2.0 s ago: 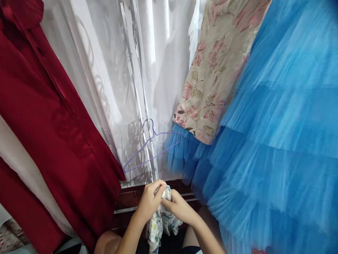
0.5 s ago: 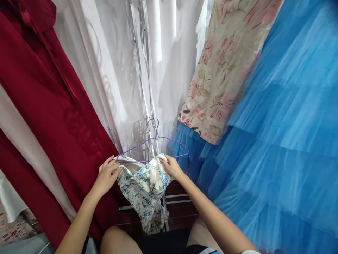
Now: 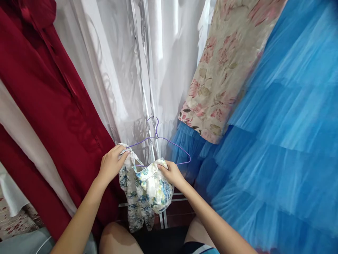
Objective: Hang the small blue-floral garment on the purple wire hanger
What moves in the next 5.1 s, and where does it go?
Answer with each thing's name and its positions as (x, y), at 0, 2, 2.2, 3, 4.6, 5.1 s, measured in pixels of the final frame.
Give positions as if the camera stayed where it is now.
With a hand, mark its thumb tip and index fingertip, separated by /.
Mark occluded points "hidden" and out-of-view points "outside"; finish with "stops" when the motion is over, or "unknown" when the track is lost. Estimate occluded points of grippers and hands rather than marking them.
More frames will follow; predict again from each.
small blue-floral garment: (145, 189) (155, 185) (156, 184) (163, 180) hidden hidden
purple wire hanger: (155, 145) (150, 136) stops
left hand: (127, 153)/(126, 155) (117, 151)/(118, 151) (118, 150)/(119, 150) (120, 159)/(119, 158) unknown

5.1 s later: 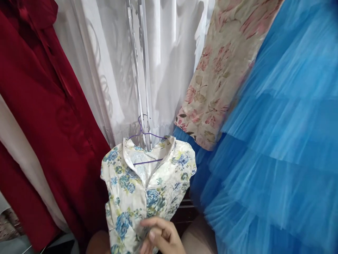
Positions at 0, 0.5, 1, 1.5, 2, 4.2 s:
small blue-floral garment: hidden (136, 190) (139, 191) (139, 182) (142, 180) (154, 189)
right hand: (151, 234)/(141, 227) (146, 187)/(150, 191) (148, 193)/(152, 201) (146, 197)/(151, 206) (149, 167)/(151, 177) (150, 199)/(149, 191)

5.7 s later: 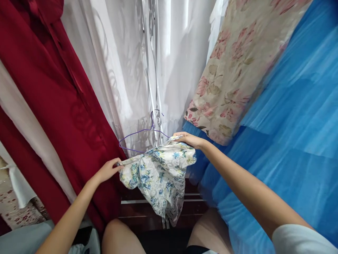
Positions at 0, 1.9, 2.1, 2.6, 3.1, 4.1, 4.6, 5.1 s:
small blue-floral garment: (160, 176) (168, 183) (160, 176) (162, 182) (159, 181) (169, 181) (163, 169) (178, 174)
left hand: (123, 166)/(122, 167) (134, 166)/(149, 163) (135, 178)/(137, 172) (150, 197)/(147, 191) (143, 201)/(135, 196) (159, 152)/(161, 145) (124, 138)/(127, 140) (156, 167)/(157, 170)
right hand: (175, 142)/(175, 142) (221, 154)/(213, 159) (209, 140)/(206, 148) (204, 172)/(204, 169) (165, 192)/(171, 200) (165, 146)/(167, 150) (162, 162)/(165, 167) (187, 173)/(188, 177)

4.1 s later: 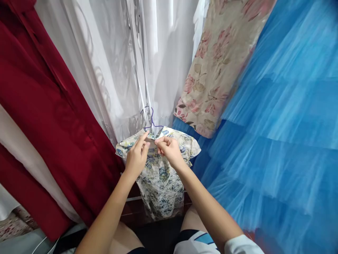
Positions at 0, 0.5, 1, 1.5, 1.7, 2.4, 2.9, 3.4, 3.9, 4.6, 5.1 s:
small blue-floral garment: (160, 173) (154, 163) (168, 167) (182, 167) (184, 182) (147, 174) (163, 182) (163, 186) (144, 177) (143, 179) (159, 176)
left hand: (150, 147)/(152, 140) (115, 136)/(118, 138) (148, 162)/(149, 165) (172, 165)/(178, 163) (174, 182)/(171, 185) (111, 155)/(116, 150) (144, 170)/(141, 167) (140, 192)/(143, 192) (112, 147)/(119, 148) (124, 148)/(129, 146) (125, 145)/(130, 140)
right hand: (155, 141)/(157, 145) (153, 156)/(157, 161) (177, 164)/(177, 168) (176, 172)/(175, 173) (184, 179)/(184, 181) (162, 149)/(160, 143) (164, 152)/(161, 152) (167, 154)/(164, 151) (162, 154)/(161, 155) (161, 159)/(158, 159) (181, 142)/(181, 137)

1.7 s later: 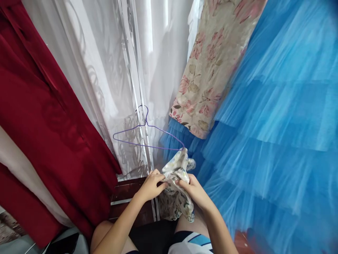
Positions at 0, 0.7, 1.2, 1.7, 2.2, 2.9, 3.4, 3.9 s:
small blue-floral garment: (177, 183) (140, 176) (156, 183) (156, 188) (137, 179) (135, 181) (151, 178) (152, 174)
left hand: (168, 183)/(165, 186) (103, 156)/(109, 151) (137, 172)/(134, 169) (133, 194)/(137, 193) (104, 148)/(111, 149) (116, 149)/(121, 147) (117, 146)/(122, 141) (115, 145)/(112, 138)
right hand: (177, 181)/(176, 183) (156, 150)/(155, 143) (158, 153)/(155, 153) (161, 155)/(158, 152) (156, 156)/(154, 157) (155, 160)/(152, 161) (175, 143)/(175, 138) (174, 145)/(175, 145)

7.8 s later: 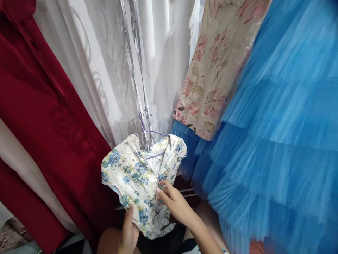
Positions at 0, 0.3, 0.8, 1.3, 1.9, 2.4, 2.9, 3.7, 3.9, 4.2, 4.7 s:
small blue-floral garment: (145, 183) (145, 185) (146, 183) (150, 172) (152, 176) (145, 172) (161, 181) (181, 172) (168, 173) (154, 177) (150, 174)
left hand: (138, 199)/(135, 190) (146, 207)/(138, 194) (134, 201)/(123, 196) (159, 195)/(159, 198) (141, 164)/(142, 157) (113, 139)/(114, 139) (139, 169)/(141, 170) (156, 187)/(151, 195) (147, 178)/(145, 186) (116, 168)/(116, 170) (108, 141)/(107, 135)
right hand: (159, 190)/(159, 188) (157, 181)/(160, 190) (159, 182)/(163, 190) (151, 174)/(155, 183) (146, 146)/(149, 152) (148, 161)/(152, 164) (164, 181)/(167, 184) (185, 137)/(187, 139) (171, 134)/(171, 134) (163, 140)/(161, 140) (167, 140)/(166, 143)

